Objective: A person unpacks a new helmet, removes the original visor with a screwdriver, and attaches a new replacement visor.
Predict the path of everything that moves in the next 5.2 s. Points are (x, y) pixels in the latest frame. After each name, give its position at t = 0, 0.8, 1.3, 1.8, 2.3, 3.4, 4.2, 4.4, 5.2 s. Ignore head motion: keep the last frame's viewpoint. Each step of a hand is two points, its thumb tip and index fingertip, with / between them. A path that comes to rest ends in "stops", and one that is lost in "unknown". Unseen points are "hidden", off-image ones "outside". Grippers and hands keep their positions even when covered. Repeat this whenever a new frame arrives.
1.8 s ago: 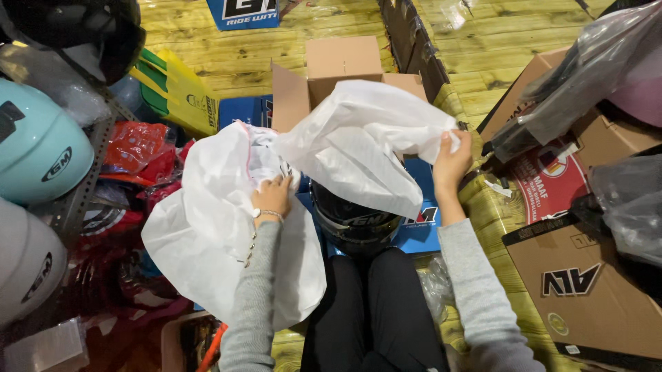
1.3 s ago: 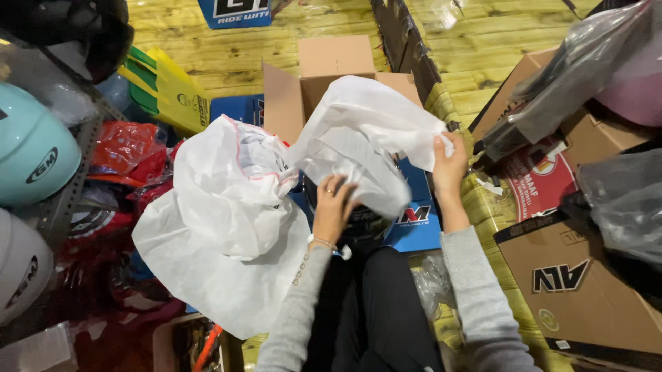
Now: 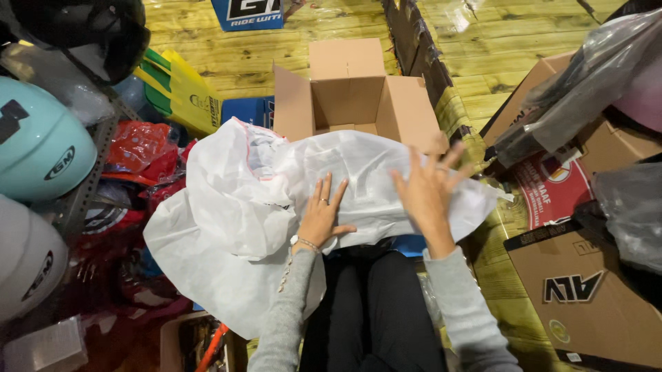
white bag with red drawstring: (240, 186) (240, 186) (240, 186) (242, 187) (310, 87) (367, 182) (366, 185) (360, 187) (368, 191)
thin white wrapping sheet: (378, 188) (367, 185) (363, 187) (376, 189) (374, 218) (455, 251) stops
left hand: (361, 237)/(349, 182) (385, 179)/(376, 153) (385, 182)/(377, 155) (386, 184)/(378, 155) (372, 178)/(365, 157) (379, 186)/(377, 159) (372, 188)/(359, 155) (349, 180)/(348, 157) (372, 181)/(364, 156)
right hand: (393, 179)/(411, 155) (357, 262)/(359, 225) (364, 222)/(361, 229) (235, 248)/(215, 209) (381, 89)/(370, 73) (428, 173)/(427, 167) (462, 140)/(455, 125) (414, 140)/(412, 126) (434, 167)/(437, 151)

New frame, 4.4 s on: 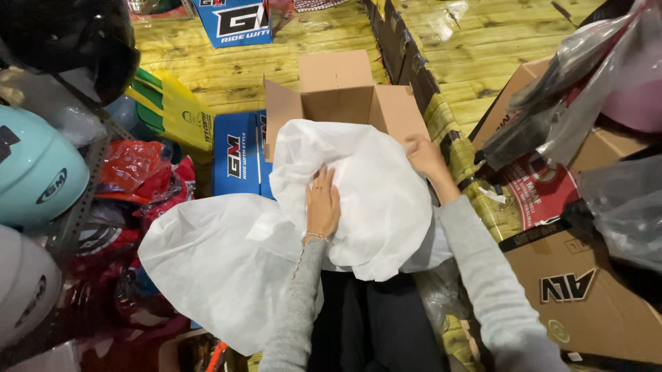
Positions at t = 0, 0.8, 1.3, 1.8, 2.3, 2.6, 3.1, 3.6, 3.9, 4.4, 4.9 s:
white bag with red drawstring: (352, 196) (359, 201) (356, 208) (358, 214) (357, 213) (348, 207) (355, 209) (346, 208) (349, 215) stops
left hand: (339, 191)/(337, 168) (362, 190)/(353, 167) (360, 193)/(346, 178) (362, 199)/(352, 171) (361, 205)/(355, 176) (345, 202)/(344, 179) (297, 217)/(282, 199) (301, 224)/(292, 214) (291, 238)/(287, 226) (352, 150)/(352, 142) (315, 175)/(302, 175)
right hand: (401, 150)/(398, 136) (421, 174)/(424, 159) (390, 158)/(373, 145) (346, 145)/(344, 146) (364, 142)/(364, 142) (349, 195)/(344, 177) (349, 191)/(342, 170) (350, 190)/(344, 172) (352, 192)/(344, 174) (352, 197)/(350, 175) (391, 173)/(391, 174)

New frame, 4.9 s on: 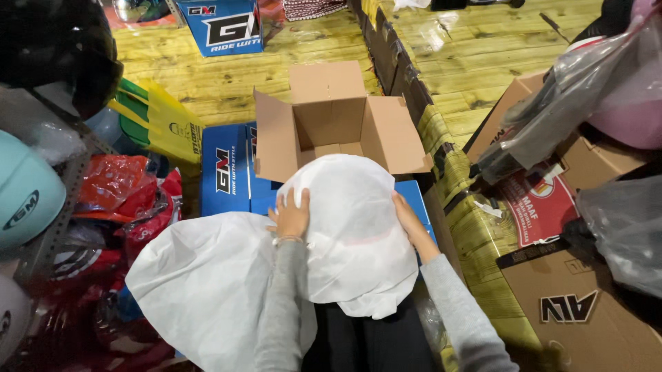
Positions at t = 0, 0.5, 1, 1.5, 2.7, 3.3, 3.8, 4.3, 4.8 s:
black helmet with blue lining: hidden hidden (384, 179) (362, 215) (346, 231) (346, 231) (346, 231) (346, 231) (343, 223)
white bag with red drawstring: (348, 231) (354, 243) (377, 236) (360, 281) (358, 280) (372, 273) (371, 272) (367, 269) (355, 267)
left hand: (310, 192)/(296, 191) (302, 195)/(296, 202) (287, 181)/(274, 169) (303, 205)/(309, 199) (323, 198)/(322, 195) (304, 201)/(301, 198) (298, 220)/(301, 218) (283, 212)/(283, 206) (341, 292)/(344, 285)
right hand: (389, 190)/(388, 190) (392, 190)/(395, 200) (439, 194)/(425, 197) (431, 216)/(407, 185) (378, 169)/(373, 170) (381, 152)/(384, 146) (393, 173)/(404, 156) (409, 193)/(411, 190) (365, 271)/(361, 264)

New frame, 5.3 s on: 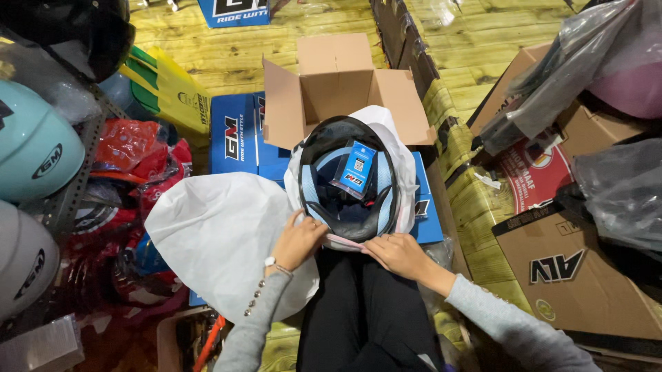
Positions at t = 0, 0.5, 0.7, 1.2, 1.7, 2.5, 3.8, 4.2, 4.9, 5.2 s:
white bag with red drawstring: (357, 232) (357, 235) (360, 234) (343, 222) (353, 221) (351, 221) (358, 220) (364, 224) (348, 191) (341, 187)
left hand: (327, 244)/(326, 237) (329, 246)/(329, 244) (332, 245)/(329, 243) (377, 243)/(374, 211) (380, 245)/(376, 221) (374, 256)/(379, 216) (378, 261)/(388, 222) (378, 262)/(388, 222) (363, 241)/(363, 230) (358, 265)/(355, 255)
right hand: (364, 254)/(370, 254) (395, 241)/(397, 235) (414, 220)/(410, 215) (401, 214)/(402, 211) (398, 172)/(394, 169) (384, 158)/(378, 150) (367, 130)/(367, 130) (356, 137)/(364, 139) (357, 207)/(351, 194) (359, 258)/(351, 243)

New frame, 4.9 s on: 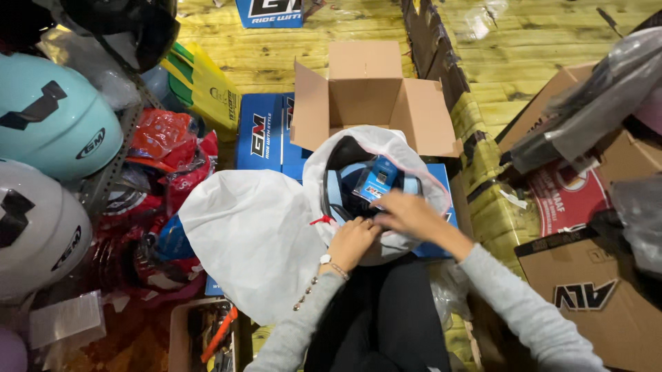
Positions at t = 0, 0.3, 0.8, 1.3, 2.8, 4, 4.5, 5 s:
black helmet with blue lining: (370, 189) (388, 197) (388, 197) (388, 197) hidden hidden hidden hidden
left hand: (383, 248)/(384, 237) (377, 271)/(374, 261) (355, 256)/(366, 257) (384, 258)/(384, 215) (385, 216)/(389, 221) (398, 231)/(402, 222) (393, 206)/(390, 187) (387, 219)/(385, 186)
right hand: (381, 213)/(376, 200) (379, 264)/(372, 249) (368, 276)/(358, 251) (383, 249)/(380, 249) (379, 165)/(401, 166) (393, 200)/(391, 194) (385, 206)/(383, 194) (385, 216)/(389, 204)

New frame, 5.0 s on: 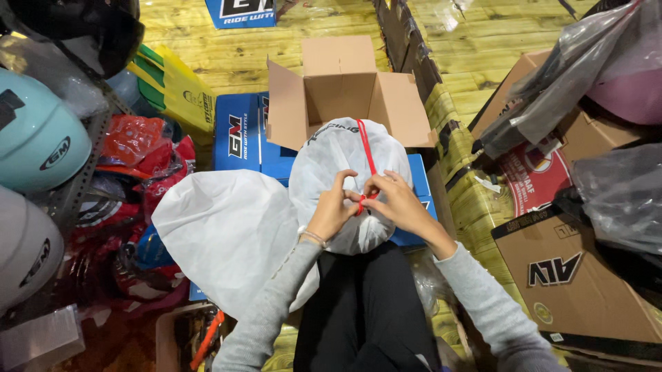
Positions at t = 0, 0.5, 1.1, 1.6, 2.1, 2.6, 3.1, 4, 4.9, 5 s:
white bag with red drawstring: (350, 186) (341, 184) (345, 188) (360, 178) (363, 174) (342, 174) (349, 171) (366, 178) (368, 95) (368, 80)
left hand: (364, 212)/(359, 180) (377, 205)/(365, 186) (387, 221)/(373, 199) (340, 194)/(325, 177) (329, 208)/(318, 176) (354, 173)/(333, 153) (330, 174)/(306, 164) (368, 158)/(344, 145) (350, 100)/(325, 83) (350, 81)/(325, 66)
right hand: (362, 210)/(365, 198) (379, 193)/(366, 178) (388, 195)/(388, 170) (392, 200)/(377, 203) (422, 173)/(420, 168) (390, 183)/(396, 174) (411, 164)/(400, 166) (397, 150)/(400, 137) (410, 85)/(417, 74) (406, 71)/(414, 58)

